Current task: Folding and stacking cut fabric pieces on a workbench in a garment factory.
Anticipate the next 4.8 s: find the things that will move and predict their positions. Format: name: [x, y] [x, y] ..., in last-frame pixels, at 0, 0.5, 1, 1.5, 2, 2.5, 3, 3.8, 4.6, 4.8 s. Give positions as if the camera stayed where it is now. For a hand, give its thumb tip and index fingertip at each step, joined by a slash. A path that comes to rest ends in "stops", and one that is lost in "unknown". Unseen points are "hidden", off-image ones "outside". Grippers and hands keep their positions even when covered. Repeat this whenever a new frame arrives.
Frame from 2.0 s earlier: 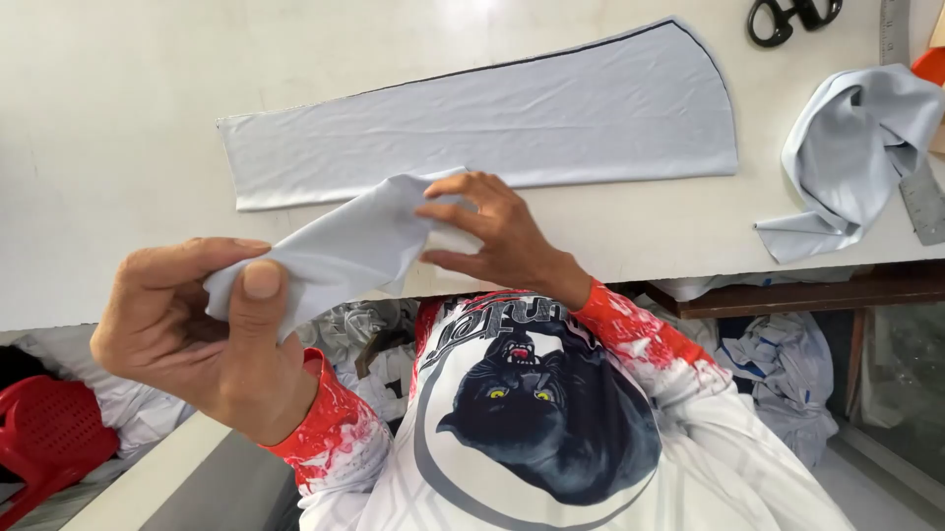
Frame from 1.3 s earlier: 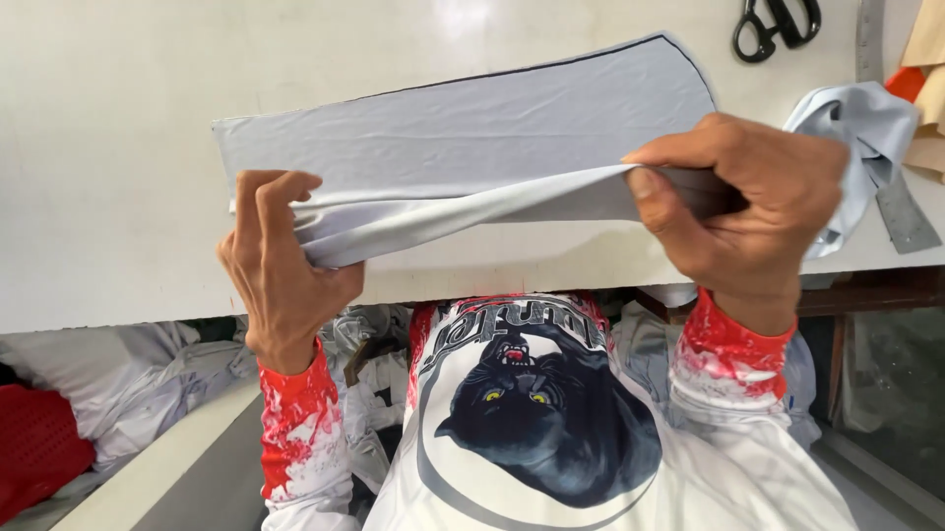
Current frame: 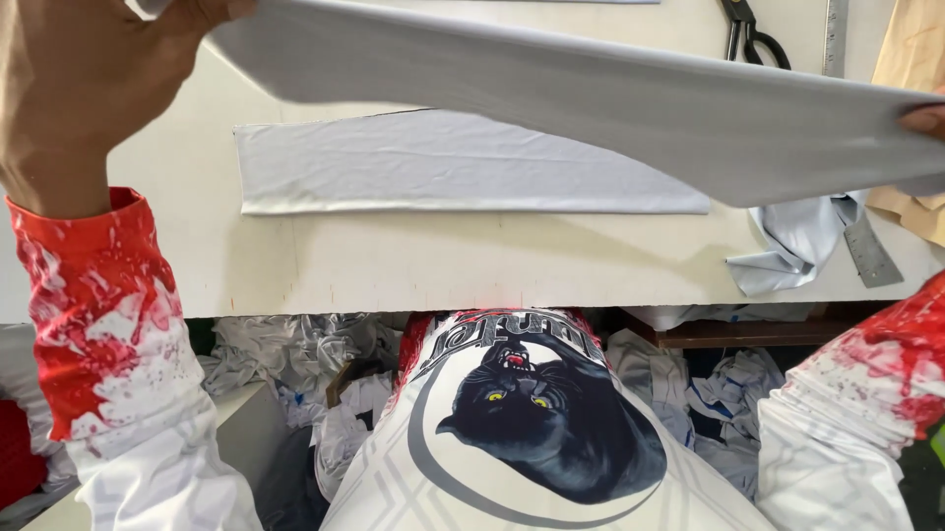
light grey fabric sleeve piece: [546, 89] [497, 53] [520, 84] [552, 141] [501, 76] [461, 123] [463, 133] [507, 123] [543, 128] [543, 128]
light grey fabric sleeve piece: [797, 239] [797, 239] [797, 239] [797, 239] [797, 239] [797, 239] [797, 239] [797, 239] [826, 183] [776, 198]
right hand: [870, 112]/[885, 102] [893, 93]/[887, 92] [839, 143]/[843, 135] [723, 198]/[729, 193] [786, 97]/[797, 94] [697, 183]/[701, 176] [685, 199]/[689, 189] [661, 203]/[674, 179] [769, 220]/[769, 224] [754, 225]/[753, 231]

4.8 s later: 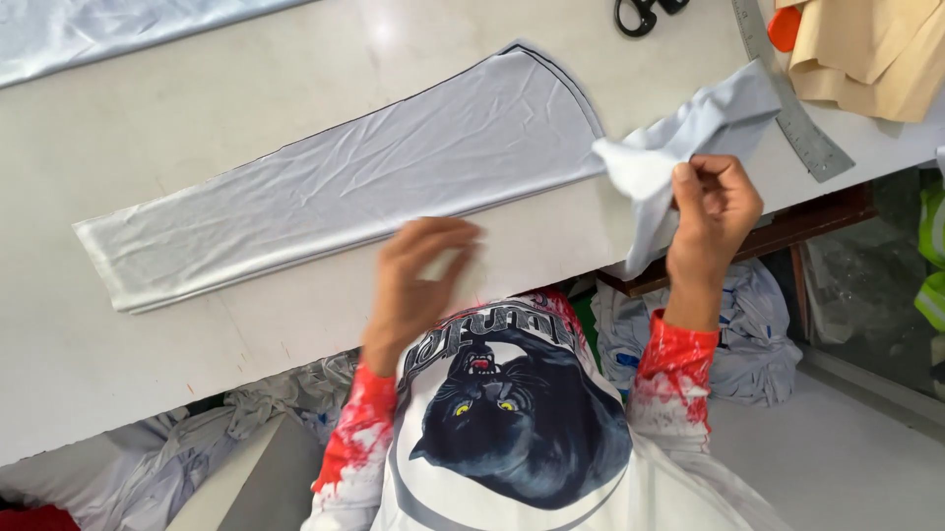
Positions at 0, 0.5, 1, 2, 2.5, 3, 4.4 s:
light grey fabric sleeve piece: [682, 143] [579, 171] [444, 232] [321, 230] [460, 152] hidden [203, 236]
left hand: [470, 249]/[478, 231] [455, 261]/[467, 223] [354, 263]/[353, 256] [16, 244]/[30, 226] [243, 383]/[256, 370] [474, 286]/[477, 275] outside
right hand: [678, 164]/[681, 168] [518, 247]/[515, 232] [511, 201]/[518, 203] [581, 154]/[578, 145] unknown

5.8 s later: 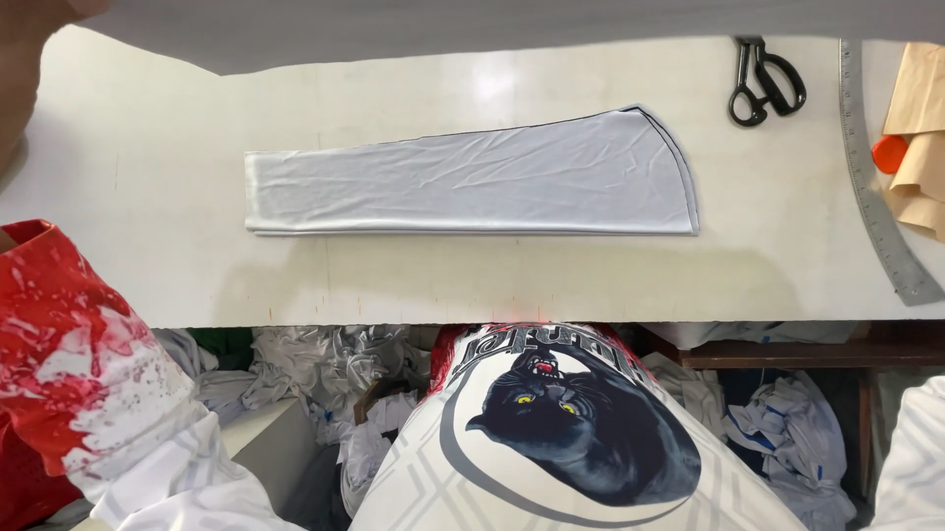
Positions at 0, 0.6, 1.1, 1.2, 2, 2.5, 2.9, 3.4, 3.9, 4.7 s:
light grey fabric sleeve piece: [487, 25] [496, 43] [505, 58] [492, 140] [476, 136] [466, 183] [468, 189] [477, 189] [503, 190] [503, 190]

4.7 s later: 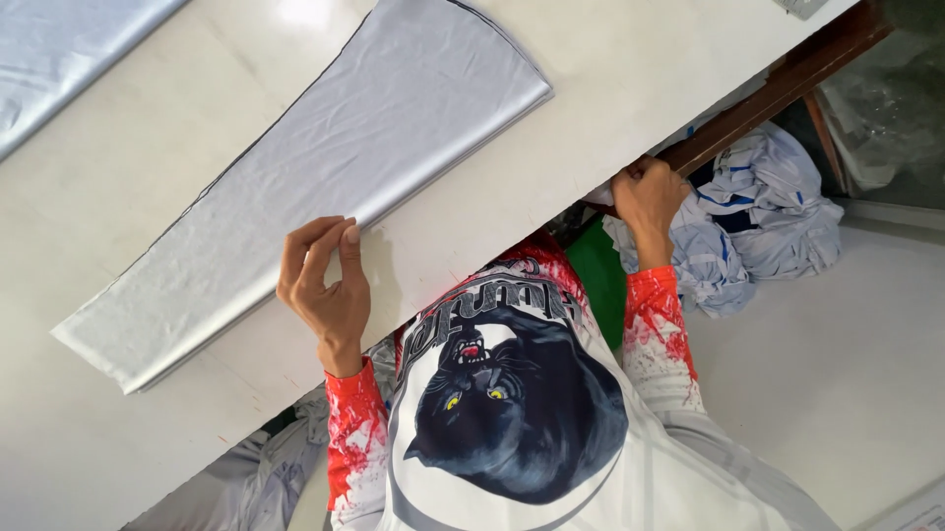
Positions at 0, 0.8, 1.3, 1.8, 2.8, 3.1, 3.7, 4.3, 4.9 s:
light grey fabric sleeve piece: [605, 192] [695, 165] [592, 205] [433, 247] [274, 257] [276, 195] [291, 104] [335, 189] [352, 227]
left hand: [346, 224]/[352, 222] [385, 225]/[389, 226] [540, 266]/[527, 231] [407, 257]/[399, 254] unknown
right hand: [628, 177]/[625, 187] [746, 157]/[752, 144] [644, 195]/[615, 164] [432, 248]/[436, 243] [569, 168]/[567, 128] [568, 16]/outside unknown

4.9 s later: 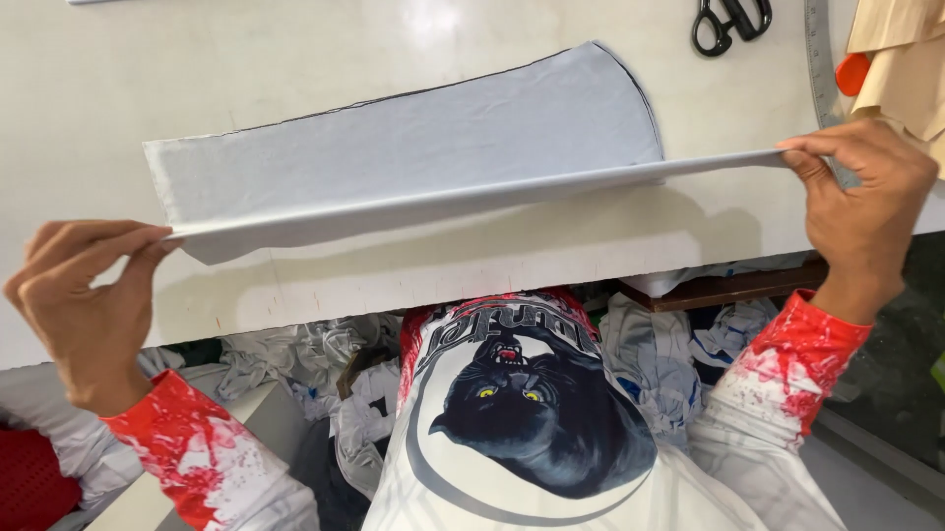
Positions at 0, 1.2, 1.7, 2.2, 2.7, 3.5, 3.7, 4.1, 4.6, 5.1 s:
light grey fabric sleeve piece: [472, 199] [424, 153] [401, 118] [416, 159] [422, 154] [431, 152] stops
light grey fabric sleeve piece: hidden hidden hidden hidden hidden [665, 283] [658, 284] [740, 294] [635, 200] [522, 222]
left hand: [169, 224]/[150, 222] [161, 222]/[161, 218] [84, 153]/[69, 153] [186, 234]/[184, 231] [195, 211]/[170, 199] [213, 217]/[195, 207] [211, 220]/[194, 209] [201, 230]/[196, 219] [549, 248]/[538, 185] [519, 219]/[516, 220]
right hand: [774, 138]/[788, 131] [650, 172]/[653, 166] [704, 92]/[713, 85] [646, 174]/[647, 169] [645, 177]/[650, 158] [699, 276]/[701, 277] [686, 277]/[686, 276] [814, 307]/[803, 283] [635, 226]/[641, 229] [535, 186]/[551, 149]

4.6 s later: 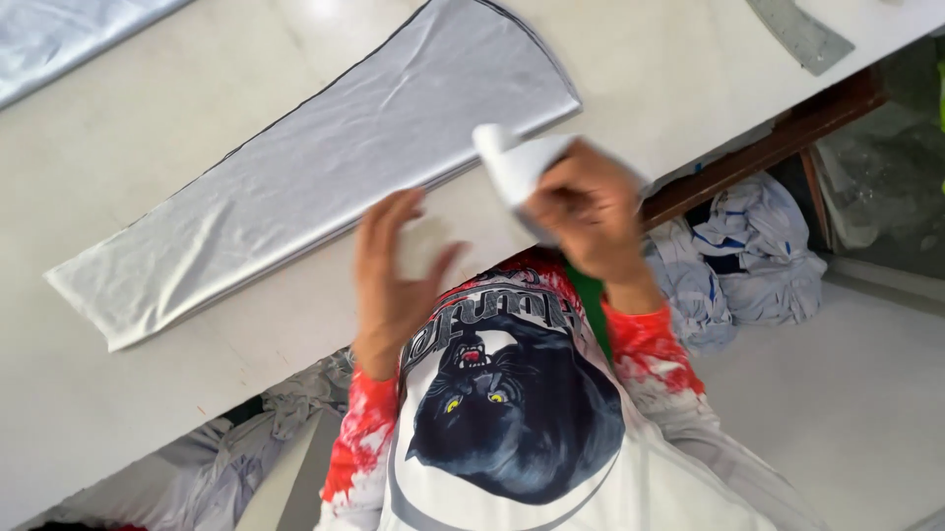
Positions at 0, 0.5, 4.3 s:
light grey fabric sleeve piece: [520, 170] [403, 243] [228, 97]
left hand: [462, 244]/[417, 189] [390, 247]/[384, 252] outside
right hand: [526, 201]/[537, 198] [405, 198]/[402, 155] outside

